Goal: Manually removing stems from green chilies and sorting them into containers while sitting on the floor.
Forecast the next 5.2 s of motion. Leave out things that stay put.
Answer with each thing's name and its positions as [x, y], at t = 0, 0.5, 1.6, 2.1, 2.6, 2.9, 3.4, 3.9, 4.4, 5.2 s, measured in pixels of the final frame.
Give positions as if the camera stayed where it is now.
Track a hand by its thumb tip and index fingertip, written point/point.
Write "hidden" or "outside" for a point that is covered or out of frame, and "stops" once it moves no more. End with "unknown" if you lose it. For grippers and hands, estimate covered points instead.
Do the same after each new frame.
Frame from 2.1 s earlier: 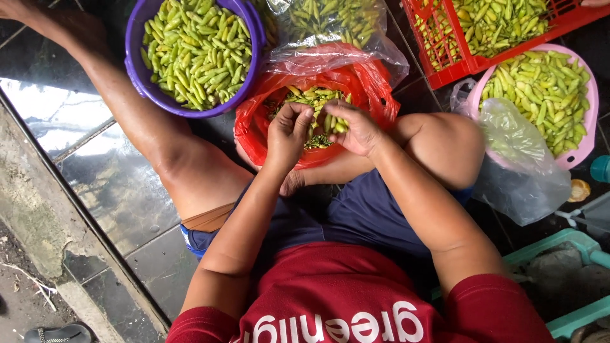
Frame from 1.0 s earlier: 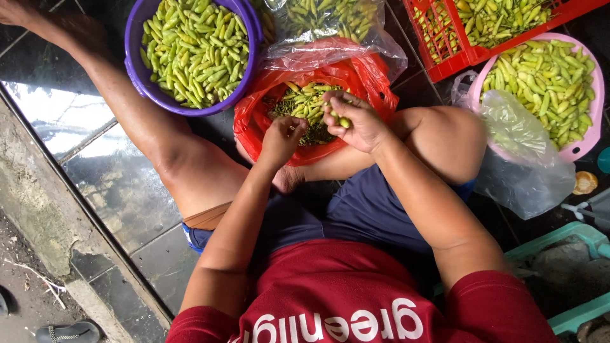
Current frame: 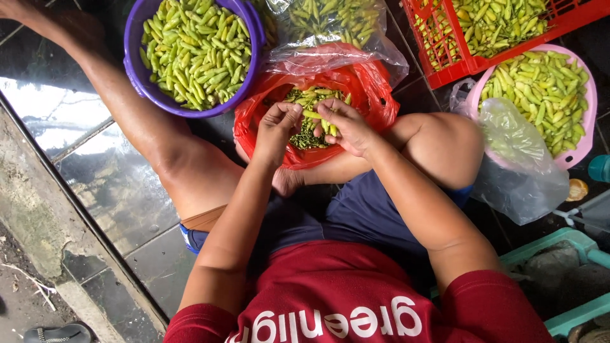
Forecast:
handful of green chilies: [327, 124] [327, 128] [350, 114] [338, 123] [329, 126] [328, 126] [343, 122] [340, 121] [332, 132] [330, 131]
left hand: [299, 105]/[298, 110] [301, 116]/[305, 123] [304, 109]/[298, 105] [295, 103]/[293, 110] [303, 111]/[304, 116] [305, 108]/[306, 116] [291, 113]/[289, 109] [300, 125]/[295, 122] [305, 111]/[304, 118] [303, 115]/[306, 123]
right hand: [320, 106]/[317, 107] [318, 114]/[317, 115] [357, 83]/[344, 100] [328, 100]/[327, 104] [315, 114]/[314, 111] [320, 110]/[317, 110] [340, 103]/[337, 101] [340, 92]/[329, 106] [317, 114]/[319, 113] [318, 115]/[320, 116]

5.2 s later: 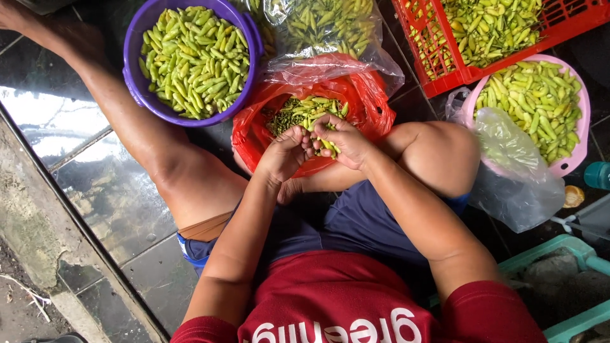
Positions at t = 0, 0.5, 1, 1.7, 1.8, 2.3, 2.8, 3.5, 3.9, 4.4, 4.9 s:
handful of green chilies: [327, 142] [338, 130] [336, 136] [330, 140] [329, 141] [343, 130] [342, 133] [326, 134] [332, 131] [357, 115] [348, 122]
left hand: [300, 126]/[303, 133] [305, 127]/[296, 128] [294, 130]/[290, 123] [310, 139]/[311, 141] [312, 141]/[312, 142] [306, 152]/[302, 148] [313, 132]/[307, 127] [308, 119]/[307, 128] [298, 115]/[298, 126] [307, 120]/[306, 119] [317, 124]/[315, 115]
right hand: [315, 126]/[317, 126] [331, 111]/[329, 111] [321, 123]/[325, 116] [316, 127]/[317, 123] [315, 126]/[316, 125] [335, 112]/[333, 110] [334, 112]/[333, 116] [312, 127]/[316, 124] [319, 118]/[321, 117] [358, 96]/[354, 94] [350, 94]/[342, 103]

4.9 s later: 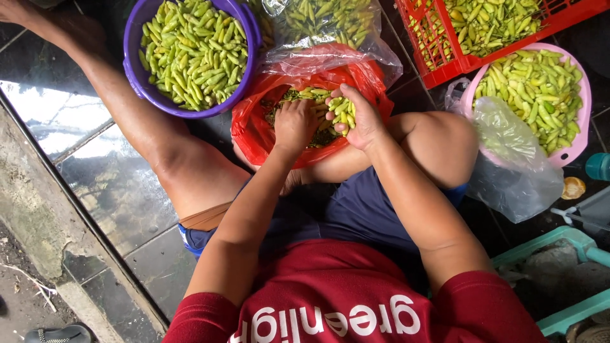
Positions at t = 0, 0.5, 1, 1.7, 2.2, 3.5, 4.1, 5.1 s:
handful of green chilies: [343, 112] [354, 108] [358, 108] [330, 120] [329, 123] [350, 112] [323, 133] [343, 118]
left hand: [313, 116]/[310, 106] [328, 75]/[322, 63] [328, 108]/[323, 105] [306, 105]/[305, 110] [298, 105]/[303, 114] [294, 109]/[291, 113] [299, 114]/[299, 123] [297, 121]/[293, 121]
right hand: [344, 84]/[337, 94] [363, 73]/[350, 88] [359, 79]/[357, 83] [317, 106]/[319, 102] [325, 99]/[327, 107] [355, 87]/[344, 92] [309, 118]/[312, 115] [342, 96]/[346, 103]

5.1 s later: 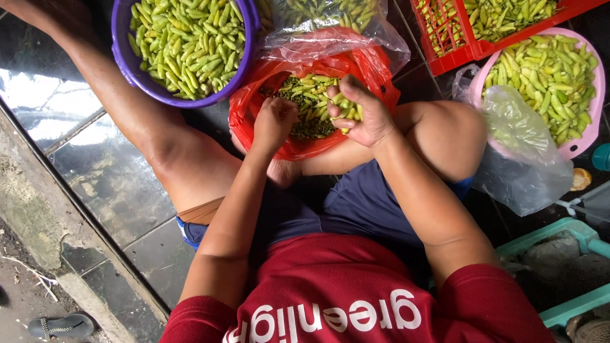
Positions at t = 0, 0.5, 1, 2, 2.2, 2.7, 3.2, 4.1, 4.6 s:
handful of green chilies: [345, 107] [341, 106] [330, 118] [345, 110] [349, 109] [340, 112] [323, 117] [347, 106] [340, 115]
left hand: [297, 111]/[293, 110] [295, 99]/[290, 89] [302, 105]/[299, 109] [301, 115]/[299, 113] [306, 115]/[299, 115] [304, 116]/[301, 107] [296, 102]/[296, 108] [293, 115]/[290, 118] [284, 91]/[285, 86]
right hand: [344, 83]/[348, 91] [340, 79]/[341, 85] [317, 94]/[320, 98] [340, 90]/[340, 90] [349, 86]/[342, 88] [333, 90]/[333, 86] [305, 118]/[309, 104] [340, 84]/[345, 86] [329, 89]/[333, 94]

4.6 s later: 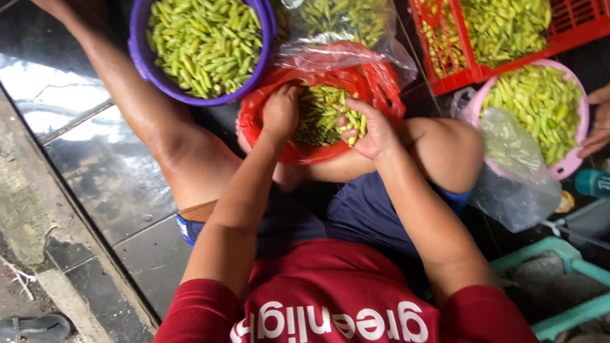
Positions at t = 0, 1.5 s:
left hand: [298, 96]/[299, 91] [318, 90]/[317, 94]
right hand: [346, 97]/[348, 102] [359, 94]/[356, 86]

